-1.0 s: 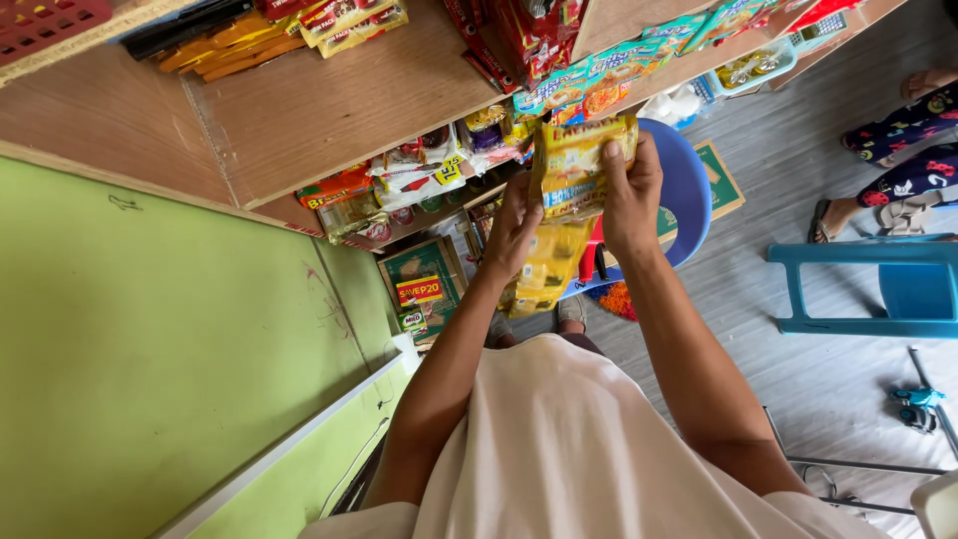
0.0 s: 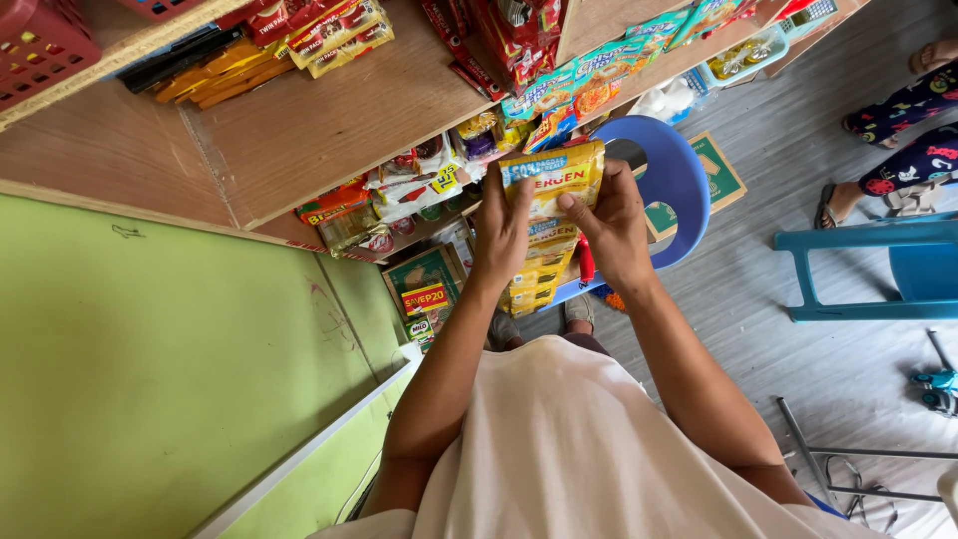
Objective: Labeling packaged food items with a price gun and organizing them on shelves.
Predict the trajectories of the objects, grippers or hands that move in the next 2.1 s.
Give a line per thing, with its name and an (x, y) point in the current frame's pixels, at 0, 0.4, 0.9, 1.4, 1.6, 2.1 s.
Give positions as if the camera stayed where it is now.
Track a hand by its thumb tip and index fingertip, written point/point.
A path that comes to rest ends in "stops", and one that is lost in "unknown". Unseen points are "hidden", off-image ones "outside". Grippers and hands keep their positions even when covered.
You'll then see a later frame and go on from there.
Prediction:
strip of yellow Energen sachets: (548, 214) (509, 186) (499, 196) (540, 241) (538, 220) (497, 240)
left hand: (527, 181)/(522, 151) (451, 121)/(460, 115) (473, 143)/(444, 109) (496, 235)/(517, 185) (527, 217)/(509, 183) (488, 253)/(474, 202)
right hand: (562, 198)/(583, 172) (533, 246)/(526, 222) (527, 279)/(526, 251) (558, 236)/(558, 207) (562, 210)/(586, 170) (535, 236)/(527, 241)

